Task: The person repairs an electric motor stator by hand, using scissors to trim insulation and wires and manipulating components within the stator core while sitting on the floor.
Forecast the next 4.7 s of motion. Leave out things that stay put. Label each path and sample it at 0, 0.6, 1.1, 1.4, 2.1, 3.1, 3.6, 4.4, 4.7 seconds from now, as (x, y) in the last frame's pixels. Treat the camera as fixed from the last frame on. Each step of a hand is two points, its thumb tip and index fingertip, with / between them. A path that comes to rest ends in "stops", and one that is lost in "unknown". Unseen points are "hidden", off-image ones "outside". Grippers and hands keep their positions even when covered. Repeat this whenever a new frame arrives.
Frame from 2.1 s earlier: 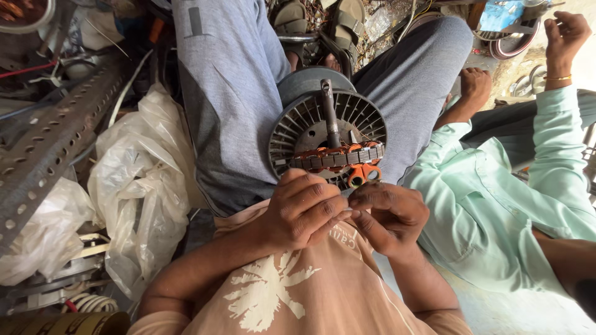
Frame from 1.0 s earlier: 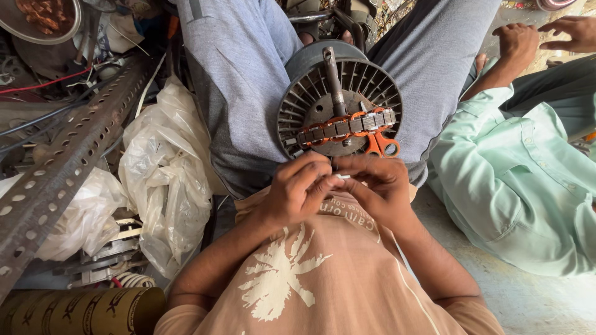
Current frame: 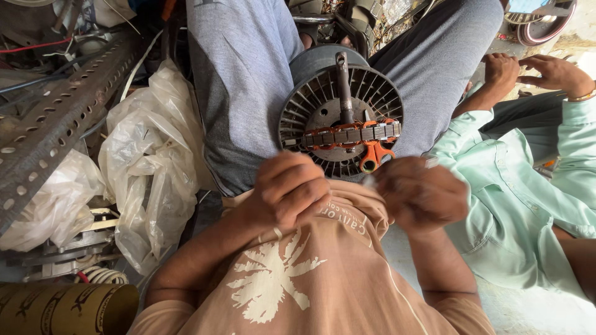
copper-wound motor stator with shaft: (351, 135) (349, 132) (348, 130) (348, 132) (347, 132) (342, 136) (341, 130) (348, 116) (348, 116)
small white insulation strip: (369, 181) (364, 142) (359, 139) (363, 142) (358, 138) (356, 150) hidden hidden hidden
left hand: (335, 192)/(329, 183) (348, 166)/(341, 164) (345, 163)/(350, 156) (343, 164)/(349, 158) (343, 169)/(350, 154) (348, 177)/(356, 165) (342, 167)/(350, 156) (343, 180)/(339, 167) (331, 169)/(325, 160)
right hand: (377, 176)/(389, 179) (373, 143)/(373, 137) (367, 137)/(368, 135) (371, 138)/(374, 140) (361, 140)/(363, 138) (362, 150)/(377, 138) (360, 150)/(377, 146) (354, 190)/(367, 177) (351, 187)/(362, 185)

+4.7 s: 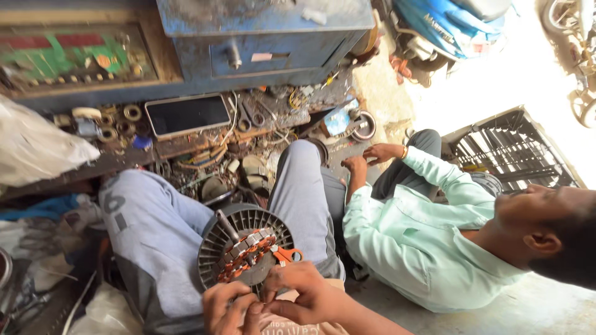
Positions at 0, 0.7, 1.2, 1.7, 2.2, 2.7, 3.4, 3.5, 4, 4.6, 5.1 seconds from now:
copper-wound motor stator with shaft: (247, 254) (248, 262) (244, 267) (247, 267) (247, 267) (248, 264) (256, 259) stops
left hand: (258, 300)/(253, 296) (244, 280)/(234, 260) (242, 281)/(238, 265) (248, 276)/(241, 270) (248, 278)/(243, 266) (255, 277)/(243, 264) (193, 278)/(188, 269) (199, 280)/(192, 279) (230, 307)/(226, 309) (231, 307)/(230, 302) (234, 309)/(234, 301)
right hand: (267, 308)/(273, 301) (290, 263)/(289, 262) (263, 268)/(258, 267) (258, 272)/(250, 268) (258, 277)/(250, 268) (258, 268)/(270, 256) (285, 278)/(284, 269) (270, 302)/(263, 290) (246, 307)/(242, 298) (253, 312)/(241, 297) (253, 307)/(246, 296)

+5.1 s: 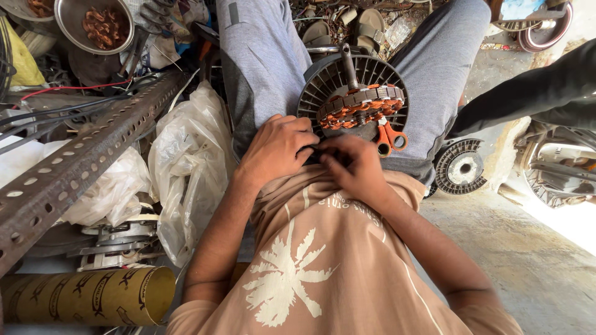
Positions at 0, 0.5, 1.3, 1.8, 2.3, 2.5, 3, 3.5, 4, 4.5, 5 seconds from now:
copper-wound motor stator with shaft: (359, 105) (359, 105) (355, 120) (352, 118) (351, 118) (350, 117) (352, 118) (351, 118) (347, 120) (345, 114) (340, 112)
small white insulation strip: hidden (320, 146) (361, 138) (366, 118) (362, 120) (359, 118) (363, 118) (357, 115) (355, 123) (355, 122) hidden
left hand: (309, 149)/(313, 142) (315, 146)/(313, 138) (347, 139)/(324, 116) (345, 134)/(346, 123) (346, 133)/(350, 121) (345, 135)/(351, 120) (346, 137)/(352, 122) (348, 136)/(354, 121) (346, 129)/(344, 101) (352, 121)/(325, 67) (353, 128)/(345, 91)
right hand: (326, 157)/(324, 144) (327, 154)/(326, 148) (363, 145)/(372, 142) (369, 115)/(374, 113) (370, 118)/(368, 117) (369, 119)/(368, 114) (369, 119)/(370, 113) (360, 119)/(361, 112) (359, 128)/(366, 114) (361, 120)/(380, 111) (376, 115)/(398, 99)

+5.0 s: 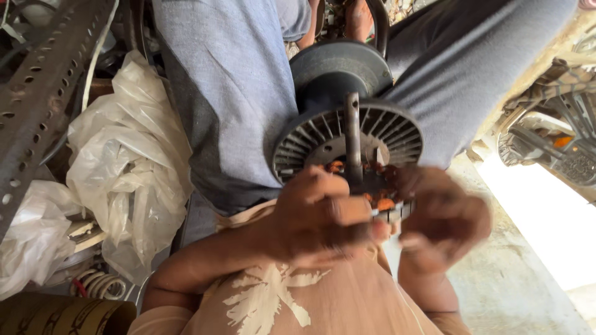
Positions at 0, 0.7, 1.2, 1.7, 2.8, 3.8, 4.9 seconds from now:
copper-wound motor stator with shaft: (358, 191) (379, 203) (379, 203) (379, 203) (379, 203) (379, 203) (372, 193)
orange-handled scissors: hidden (401, 197) (344, 209) hidden (370, 197) (372, 192) (372, 192)
small white insulation strip: hidden hidden (300, 180) (299, 179) (292, 199) (360, 236) (414, 208)
left hand: (373, 243)/(380, 230) (302, 195)/(298, 191) (295, 185)/(291, 180) (299, 180)/(301, 172) (294, 198)/(294, 191) (358, 237)/(354, 231) (326, 176)/(342, 187)
right hand: (409, 229)/(445, 200) (391, 216)/(410, 204) (354, 237)/(349, 222) (351, 225)/(328, 195) (374, 223)/(373, 216) (359, 243)/(372, 238) (424, 206)/(432, 212)

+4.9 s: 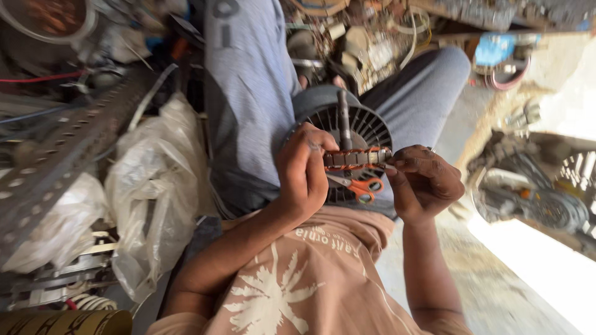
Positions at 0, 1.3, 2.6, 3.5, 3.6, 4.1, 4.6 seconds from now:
small white insulation strip: (383, 165) (377, 161) (374, 153) (361, 164) (360, 166) (363, 146) hidden
left hand: (313, 144)/(325, 149) (350, 171)/(364, 160) (339, 176)/(365, 156) (356, 168)/(366, 158) (353, 163)/(361, 155) (351, 148)/(365, 144) (362, 223)/(368, 184)
right hand: (390, 162)/(396, 163) (383, 161)/(389, 160) (372, 156)/(379, 151) (368, 161)/(384, 158) (368, 162)/(384, 160) (370, 160)/(397, 163) (348, 230)/(352, 218)

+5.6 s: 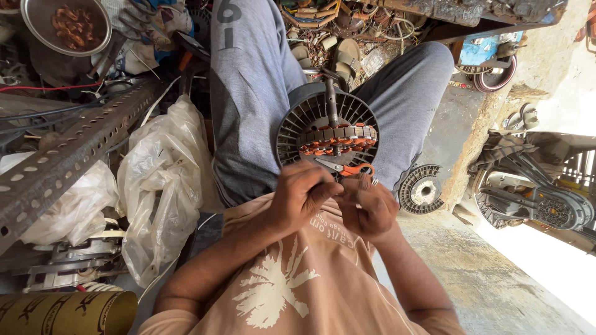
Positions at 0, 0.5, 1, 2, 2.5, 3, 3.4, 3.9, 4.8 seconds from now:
small white insulation strip: hidden (345, 135) (346, 132) (343, 135) (341, 133) (340, 134) (340, 131) (341, 134) (337, 122)
left hand: (345, 186)/(332, 186) (331, 150)/(331, 137) (333, 149)/(336, 142) (335, 152)/(339, 141) (335, 153)/(338, 142) (335, 142)/(335, 125) (325, 135)/(326, 92) (336, 139)/(320, 119) (339, 129)/(314, 132)
right hand: (343, 186)/(352, 186) (350, 135)/(351, 132) (352, 134)/(351, 128) (347, 134)/(349, 134) (349, 135)/(346, 131) (346, 135)/(346, 131) (344, 135)/(342, 128) (343, 137)/(355, 124) (339, 127)/(355, 131)

